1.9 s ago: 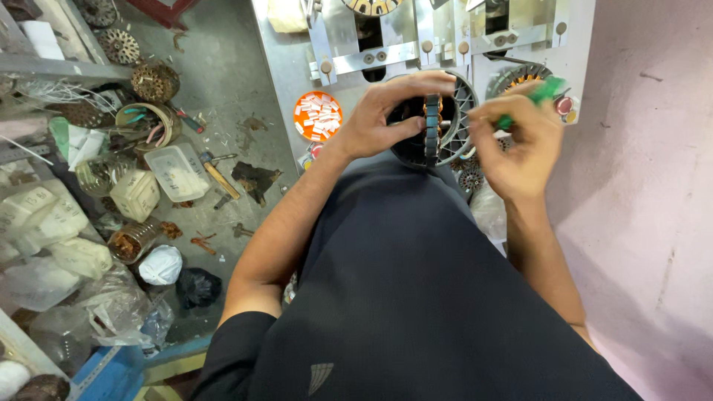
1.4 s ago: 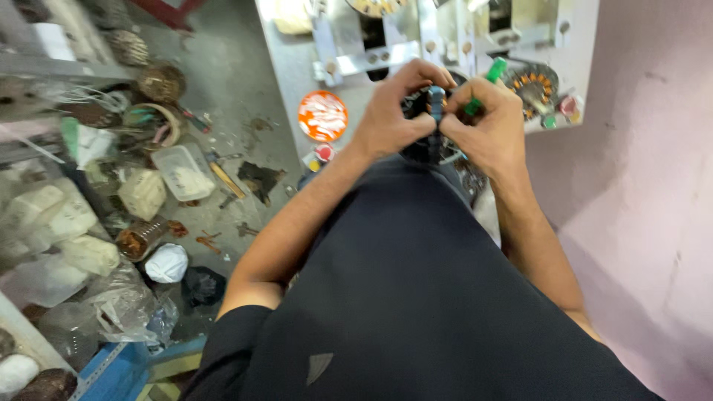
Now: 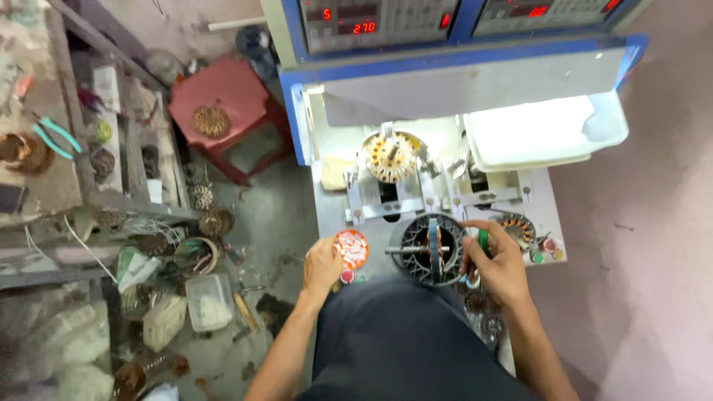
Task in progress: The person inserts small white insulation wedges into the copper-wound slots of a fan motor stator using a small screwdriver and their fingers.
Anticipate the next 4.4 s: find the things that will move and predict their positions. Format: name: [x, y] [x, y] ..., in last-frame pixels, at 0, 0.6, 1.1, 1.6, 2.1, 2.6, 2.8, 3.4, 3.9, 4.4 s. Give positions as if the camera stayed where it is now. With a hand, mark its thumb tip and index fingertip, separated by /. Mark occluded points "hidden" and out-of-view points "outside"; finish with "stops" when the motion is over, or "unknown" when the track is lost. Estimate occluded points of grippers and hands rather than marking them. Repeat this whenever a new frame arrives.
green-handled screwdriver: [482, 238] [453, 263] [465, 259] [463, 260] [477, 273] [469, 280] [467, 284] [464, 283] [475, 267] [478, 262]
small white insulation wedge: hidden hidden [435, 249] [444, 247] [451, 258] [448, 262] stops
left hand: [336, 249]/[336, 242] [381, 240]/[383, 233] [431, 248]/[428, 241] [437, 252]/[436, 245] [433, 259]/[444, 231] [436, 268]/[443, 245] stops
right hand: [465, 239]/[461, 224] [427, 266]/[425, 247] [439, 256]/[444, 245] [449, 253]/[452, 245] [454, 262]/[458, 253] [450, 269]/[456, 261] [449, 270]/[455, 264] [449, 269]/[452, 264] [452, 269]/[453, 261] [452, 270]/[450, 258]

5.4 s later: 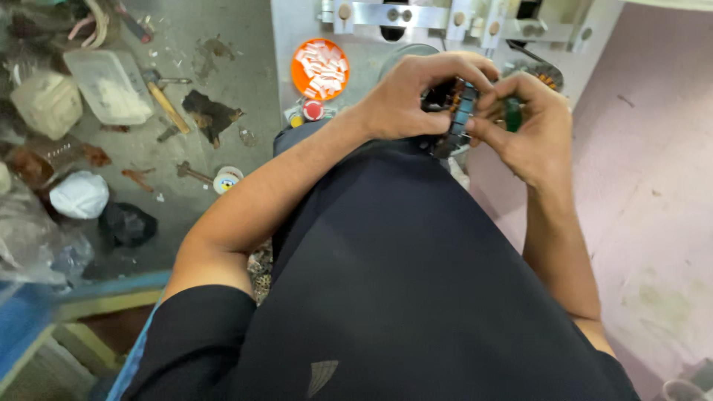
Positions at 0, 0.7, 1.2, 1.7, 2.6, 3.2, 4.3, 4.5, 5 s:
copper-wound stator with blue-grey rim and shaft: [461, 115] [472, 115] [489, 120] [483, 123] [484, 127] [497, 103] stops
green-handled screwdriver: [513, 114] [546, 136] [553, 169] [527, 166] [568, 113] [619, 144] [529, 164] stops
left hand: [457, 127]/[481, 91] [469, 164]/[510, 54] [480, 170]/[531, 78] [478, 126]/[501, 97] [475, 123]/[505, 101] [349, 70]/[344, 63] [481, 133]/[500, 117] [500, 140]/[504, 124] [489, 137]/[500, 130]
right hand: [468, 125]/[485, 107] [556, 130]/[578, 124] [517, 155]/[611, 175] [503, 147]/[555, 180] [537, 112]/[606, 90] [593, 135]/[670, 141] [488, 145]/[504, 136] [495, 150]/[511, 144] [498, 144]/[517, 138]

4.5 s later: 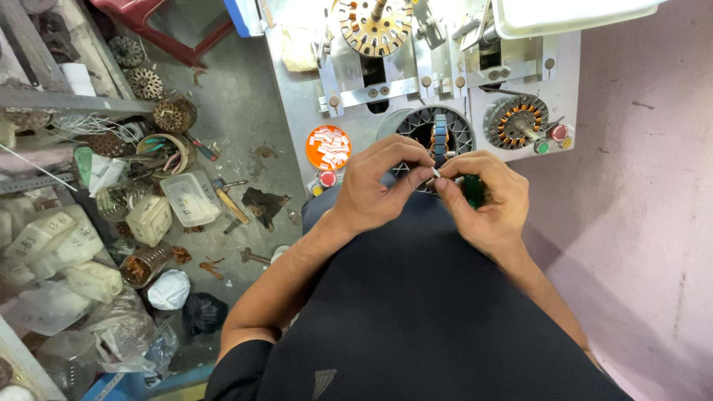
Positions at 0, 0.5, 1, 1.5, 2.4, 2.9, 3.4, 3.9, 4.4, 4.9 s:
copper-wound stator with blue-grey rim and shaft: [439, 137] [439, 137] [439, 151] [439, 160] [436, 163] [435, 165] [427, 159] [435, 150] [441, 151] [438, 155]
green-handled screwdriver: [472, 189] [472, 185] [490, 176] [478, 183] [475, 171] [482, 153] [469, 151] [514, 154] [492, 192] [475, 186]
small white insulation wedge: [436, 173] [437, 173] [459, 158] [451, 159] hidden hidden hidden hidden hidden hidden
left hand: [432, 171]/[427, 159] [428, 170]/[430, 163] [432, 150]/[430, 129] [433, 166]/[449, 137] [431, 164]/[445, 142] [426, 173]/[448, 139] [420, 164]/[435, 135] [445, 196]/[446, 106] [433, 160]/[453, 117] [431, 162]/[449, 134]
right hand: [439, 179]/[448, 172] [444, 174]/[453, 165] [465, 161]/[470, 155] [455, 165]/[462, 156] [447, 170]/[450, 160] [447, 167]/[452, 157] [441, 166]/[448, 158] [519, 149]/[540, 136] [467, 181]/[524, 188] [454, 173]/[489, 191]

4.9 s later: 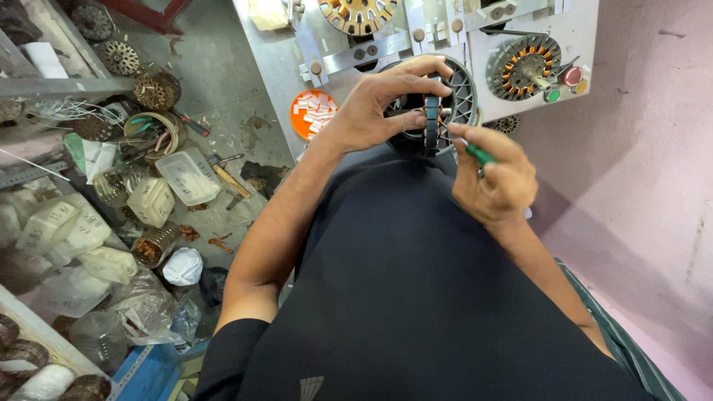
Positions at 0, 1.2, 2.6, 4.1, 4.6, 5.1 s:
green-handled screwdriver: [477, 153] [537, 116] [449, 162] [484, 147] [475, 157] [469, 142]
small white insulation wedge: hidden hidden [388, 134] [451, 126] [447, 126] hidden
left hand: [426, 125]/[446, 90] [391, 107]/[390, 82] [378, 138]/[376, 128] [433, 128]/[456, 84] [434, 135]/[449, 101] [433, 128]/[449, 99]
right hand: [453, 137]/[492, 160] [501, 109]/[578, 106] [414, 160]/[415, 136] [457, 133]/[465, 122] [450, 131]/[455, 126] [449, 131]/[453, 119]

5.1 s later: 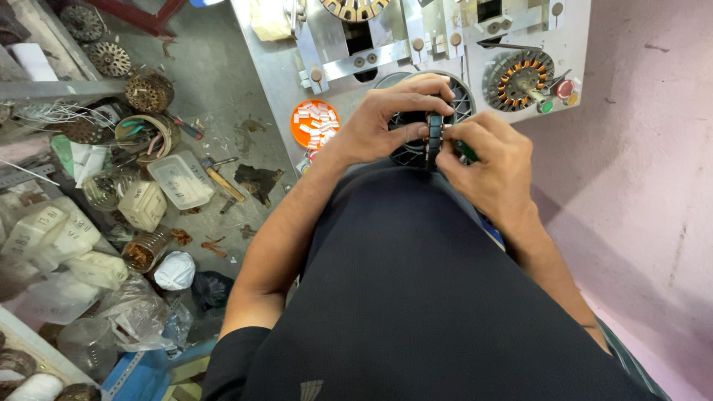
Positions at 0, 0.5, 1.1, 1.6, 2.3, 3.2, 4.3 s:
copper-wound stator with blue-grey rim and shaft: [435, 135] [436, 138] [436, 133] [424, 126] [434, 117] stops
green-handled screwdriver: [466, 150] [490, 122] [480, 128] [477, 80] hidden hidden hidden
left hand: [430, 137]/[446, 109] [428, 147]/[448, 108] [423, 136]/[443, 108] [399, 125]/[413, 86] [234, 185]/[252, 172] [252, 179]/[254, 179] [256, 184]/[258, 179]
right hand: [446, 140]/[450, 128] [447, 142]/[450, 126] [439, 133]/[447, 122] [465, 78]/[475, 40] [500, 74]/[504, 56] outside outside

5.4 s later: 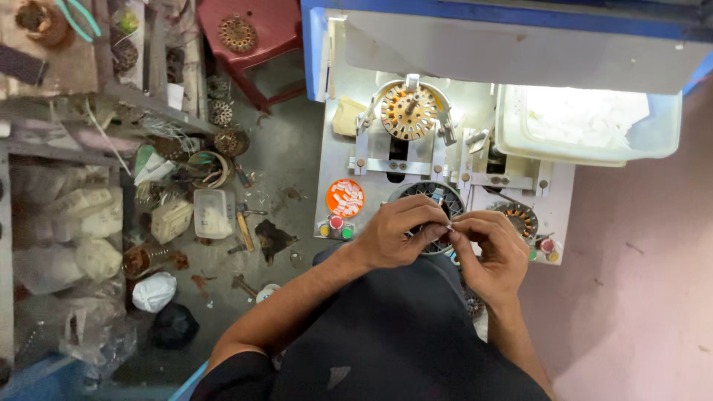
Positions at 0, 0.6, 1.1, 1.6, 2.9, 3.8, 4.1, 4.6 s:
copper-wound stator with blue-grey rim and shaft: [437, 198] [437, 198] [441, 217] [436, 217] [435, 222] [449, 222] [439, 215] [441, 222]
white insulation paper piece: [449, 226] [453, 233] [459, 213] hidden hidden hidden hidden hidden
left hand: [445, 228]/[444, 221] [450, 241]/[449, 237] [438, 214]/[441, 196] [433, 215]/[435, 204] [428, 211]/[431, 208] [425, 208]/[431, 196] [440, 214]/[437, 187] [458, 249]/[463, 188]
right hand: [454, 228]/[459, 220] [457, 235]/[460, 225] [463, 218]/[469, 208] [453, 213]/[454, 205] [444, 216]/[446, 208] [460, 233]/[470, 209] [459, 293]/[461, 270] [561, 129]/[585, 93]

